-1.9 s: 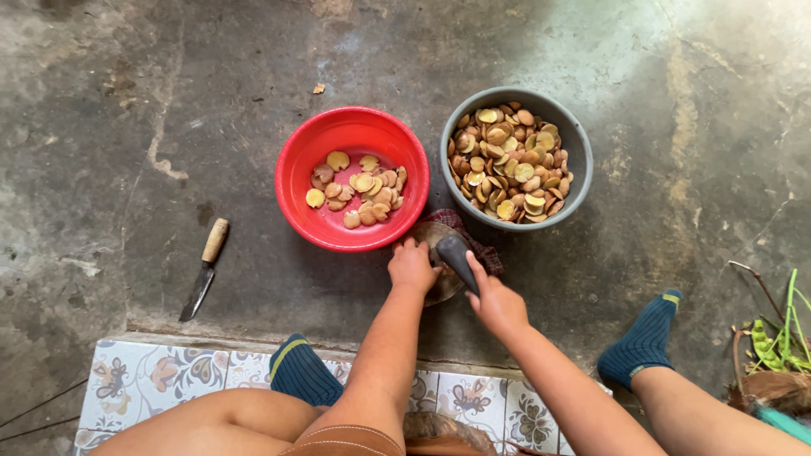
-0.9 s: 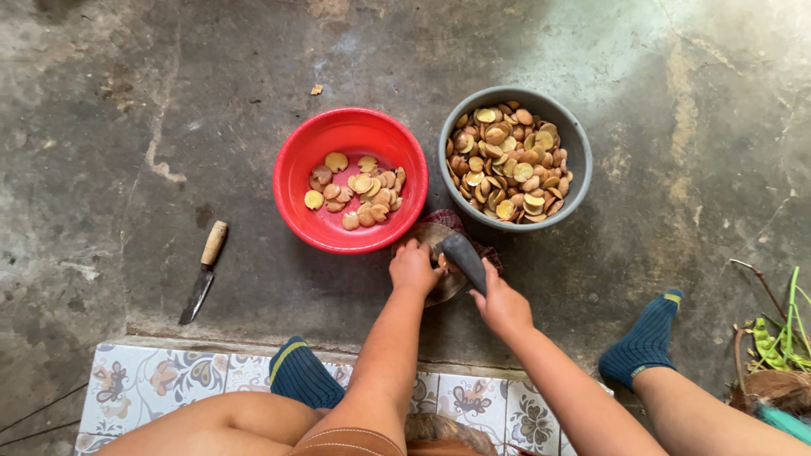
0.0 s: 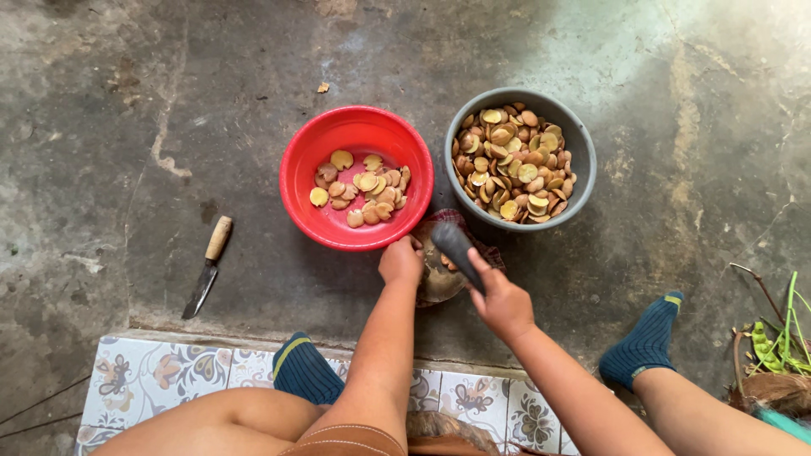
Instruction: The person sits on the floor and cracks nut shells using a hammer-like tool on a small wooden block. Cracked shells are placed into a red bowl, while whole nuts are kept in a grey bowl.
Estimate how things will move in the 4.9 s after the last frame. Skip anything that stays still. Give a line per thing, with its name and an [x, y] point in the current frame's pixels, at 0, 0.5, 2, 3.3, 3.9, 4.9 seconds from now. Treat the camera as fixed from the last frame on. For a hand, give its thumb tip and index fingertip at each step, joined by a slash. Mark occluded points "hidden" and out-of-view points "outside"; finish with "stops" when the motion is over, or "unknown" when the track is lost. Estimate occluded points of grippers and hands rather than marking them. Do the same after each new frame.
dark stone pestle: [459, 253] [463, 266] hidden hidden hidden [470, 271]
left hand: [421, 252]/[418, 248] [424, 250]/[423, 245] [483, 210]/[489, 194] [495, 220]/[487, 177] [492, 220]/[496, 187] [487, 196]/[486, 182]
right hand: [469, 289]/[472, 250] [476, 302]/[476, 262] stops

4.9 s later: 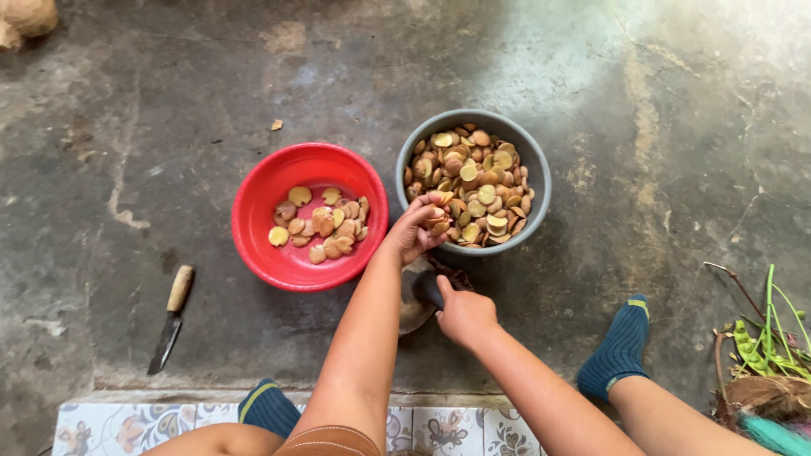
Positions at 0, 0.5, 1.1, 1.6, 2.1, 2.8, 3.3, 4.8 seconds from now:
dark stone pestle: [431, 289] [430, 288] [433, 286] [429, 263] [417, 277] [415, 271] [416, 250] [421, 274]
handful of nut halves: [436, 220] [410, 244] [395, 274] hidden hidden hidden hidden hidden
brown nut half: hidden hidden hidden [405, 265] [399, 276] [405, 271] [409, 267] [408, 283]
left hand: [439, 212]/[438, 197] [414, 223]/[423, 228] [395, 264]/[396, 270] [404, 277]/[393, 263] [406, 292]/[400, 273] [402, 288]/[391, 261] [400, 294]/[390, 266] [399, 279]/[387, 271]
right hand: [439, 314]/[442, 277] [438, 314]/[444, 277] [440, 310]/[446, 275] [434, 292]/[445, 253] [431, 310]/[426, 266] [428, 308]/[422, 262] [421, 287]/[433, 249] [430, 302]/[432, 262]

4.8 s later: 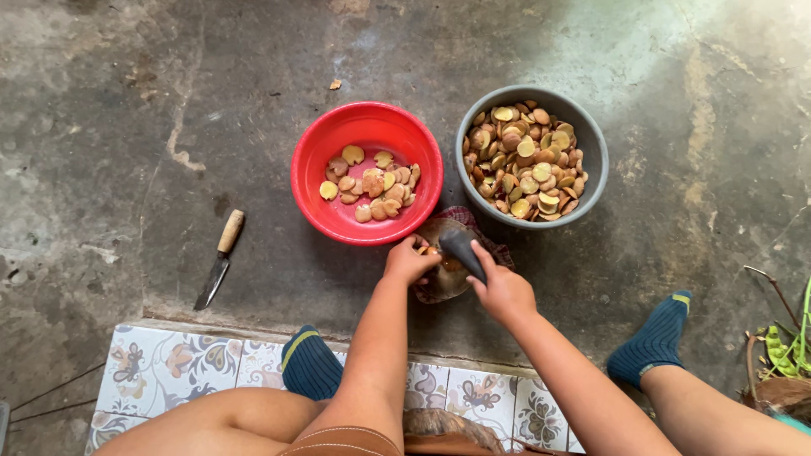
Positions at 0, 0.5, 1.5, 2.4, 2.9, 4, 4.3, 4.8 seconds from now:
dark stone pestle: [464, 253] [461, 250] [475, 249] [476, 255] [477, 257] [461, 254] [474, 238] [474, 247]
brown nut half: [447, 261] [450, 263] [450, 263] [444, 245] hidden [347, 180] stops
left hand: [439, 257]/[426, 248] [432, 250]/[422, 248] [439, 267]/[433, 254] [458, 254]/[446, 250] [436, 209]/[427, 211] [446, 267]/[433, 250] stops
right hand: [469, 281]/[476, 242] [470, 282]/[472, 243] [480, 278]/[486, 239] [483, 285]/[488, 244] [484, 286]/[491, 245] [473, 288]/[472, 248] [477, 275]/[492, 240] [475, 281]/[494, 245]

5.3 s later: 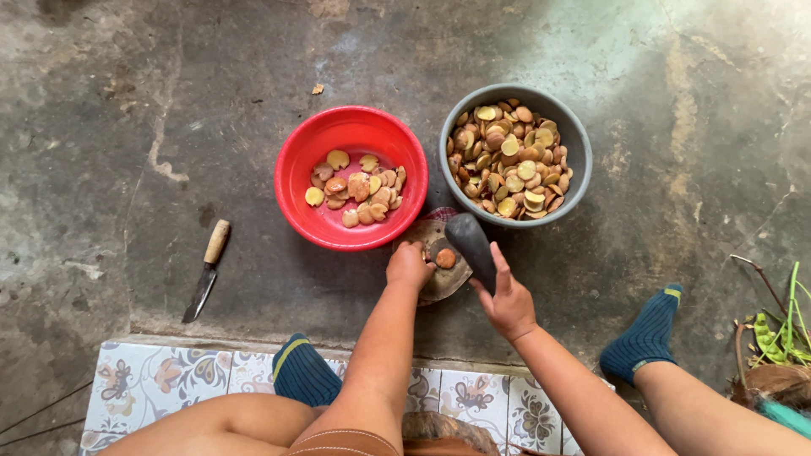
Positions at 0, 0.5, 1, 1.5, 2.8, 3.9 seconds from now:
dark stone pestle: [473, 248] [462, 249] [455, 251] [458, 266] [463, 249] [477, 257]
brown nut half: [445, 258] [445, 258] [445, 258] [441, 265] [448, 264] [441, 215]
left hand: [434, 268]/[423, 256] [435, 268]/[423, 255] [433, 268]/[424, 254] [432, 267]/[424, 256] [428, 271]/[424, 258] [443, 222]/[429, 220]
right hand: [472, 283]/[497, 245] [467, 284]/[483, 245] [460, 284]/[470, 244] [474, 303]/[470, 265] [469, 283]/[480, 246] [485, 287]/[490, 247]

